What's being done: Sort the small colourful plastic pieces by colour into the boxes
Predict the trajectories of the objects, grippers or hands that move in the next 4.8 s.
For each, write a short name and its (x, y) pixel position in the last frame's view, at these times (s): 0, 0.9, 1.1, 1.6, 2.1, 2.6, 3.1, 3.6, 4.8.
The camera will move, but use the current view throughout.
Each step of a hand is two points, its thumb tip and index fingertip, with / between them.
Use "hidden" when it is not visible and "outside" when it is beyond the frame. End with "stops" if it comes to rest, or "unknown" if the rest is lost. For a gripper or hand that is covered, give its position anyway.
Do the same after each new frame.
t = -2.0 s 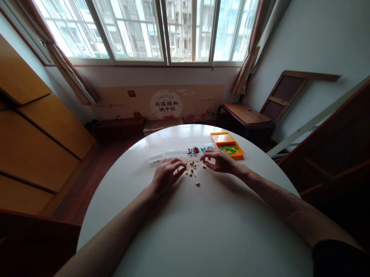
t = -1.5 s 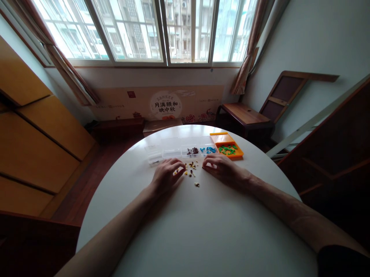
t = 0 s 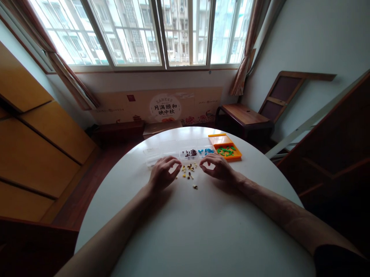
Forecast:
dark brown plastic piece: hidden hidden hidden (189, 170) (190, 153) hidden hidden hidden hidden
dark brown plastic piece: hidden (175, 175) (175, 175) (176, 173) (177, 170) (180, 169) (190, 154) hidden hidden
left hand: (180, 164)/(180, 165) (174, 176)/(172, 174) (175, 176)/(174, 175) (174, 175)/(175, 175) (174, 171)/(175, 171) (180, 171)/(180, 172) (179, 169)/(180, 170) (180, 171)/(181, 170) (181, 173)/(184, 171)
right hand: (201, 166)/(201, 167) (192, 168)/(190, 168) (192, 174)/(191, 172) (190, 171)/(189, 171) (191, 156)/(189, 155) (183, 172)/(183, 171) (190, 155)/(190, 157) (192, 162)/(190, 163) (189, 164)/(185, 163)

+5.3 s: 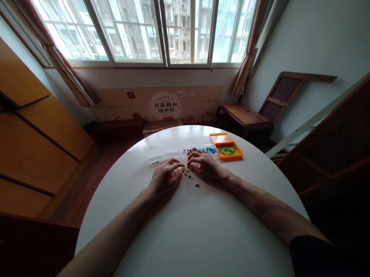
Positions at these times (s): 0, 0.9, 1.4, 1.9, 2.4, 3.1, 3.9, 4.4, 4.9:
dark brown plastic piece: hidden hidden hidden (188, 168) (192, 151) hidden hidden hidden hidden
right hand: (189, 166)/(188, 167) (188, 165)/(188, 166) (190, 163)/(189, 165) (189, 170)/(188, 170) (193, 154)/(192, 154) (194, 167)/(193, 167) (192, 166)/(191, 167) (190, 166)/(190, 167) (189, 167)/(190, 167)

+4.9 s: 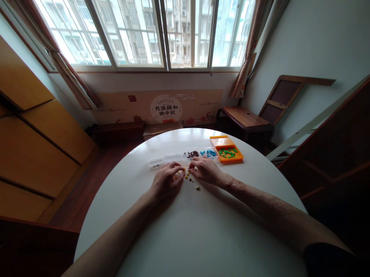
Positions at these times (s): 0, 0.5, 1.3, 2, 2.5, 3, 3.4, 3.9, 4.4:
dark brown plastic piece: (190, 180) (190, 180) (190, 180) (188, 173) (185, 169) (194, 153) hidden hidden hidden
dark brown plastic piece: (189, 170) (193, 154) hidden hidden hidden hidden hidden hidden hidden
left hand: (183, 174)/(185, 172) (182, 174)/(185, 173) (189, 181)/(189, 179) (188, 173)/(187, 175) (186, 170)/(186, 172) (191, 180)/(191, 180) (198, 190)/(198, 188) (198, 187)/(199, 188) (198, 187)/(199, 187)
right hand: (191, 170)/(191, 170) (193, 154)/(194, 155) (192, 157)/(191, 159) (193, 168)/(192, 168) (187, 171)/(188, 171) (196, 154)/(195, 154) (198, 168)/(196, 167) (198, 169)/(198, 170) (196, 152)/(195, 154)

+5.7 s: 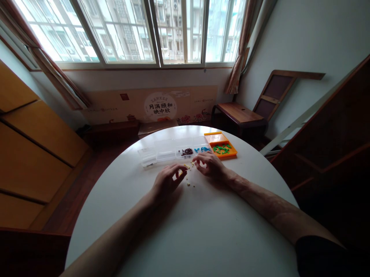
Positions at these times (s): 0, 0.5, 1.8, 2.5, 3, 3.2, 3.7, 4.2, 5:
dark brown plastic piece: (187, 170) (186, 171) (184, 149) hidden hidden hidden hidden hidden hidden
yellow plastic piece: hidden hidden hidden (180, 169) (164, 153) hidden hidden hidden hidden
left hand: (185, 173)/(186, 173) (186, 173)/(186, 173) (184, 149)/(185, 151) (179, 169)/(179, 170) (165, 154)/(165, 153) (164, 156)/(165, 153) (164, 162)/(167, 159) (169, 165)/(170, 164) (172, 170)/(171, 172)

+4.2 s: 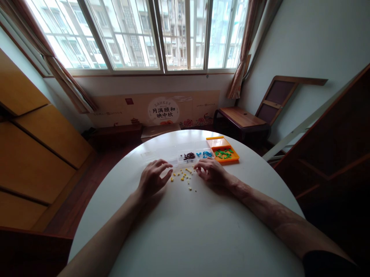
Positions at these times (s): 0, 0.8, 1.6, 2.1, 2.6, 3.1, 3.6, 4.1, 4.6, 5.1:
left hand: (171, 170)/(172, 169) (174, 174)/(173, 177) (167, 172)/(167, 171) (168, 173)/(169, 171) (171, 168)/(169, 165) (173, 169)/(169, 165) (172, 168)/(169, 165) (172, 168)/(169, 167) (172, 168)/(169, 166) (161, 162)/(160, 159)

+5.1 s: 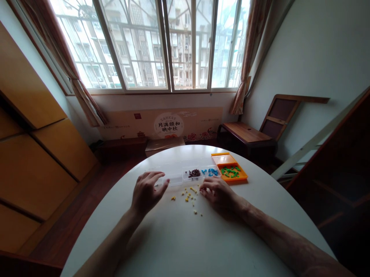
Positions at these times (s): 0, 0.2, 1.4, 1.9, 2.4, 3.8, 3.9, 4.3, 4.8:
yellow plastic piece: (173, 199) (173, 199) (173, 199) (173, 199) (173, 199) (182, 195) (183, 195) (171, 180) hidden
left hand: (167, 180)/(166, 176) (155, 178)/(157, 177) (173, 198)/(176, 200) (172, 189)/(173, 191) (172, 194)/(172, 194) (182, 196)/(184, 197) (181, 196)/(183, 199) (170, 182)/(171, 182) (182, 197)/(183, 195)

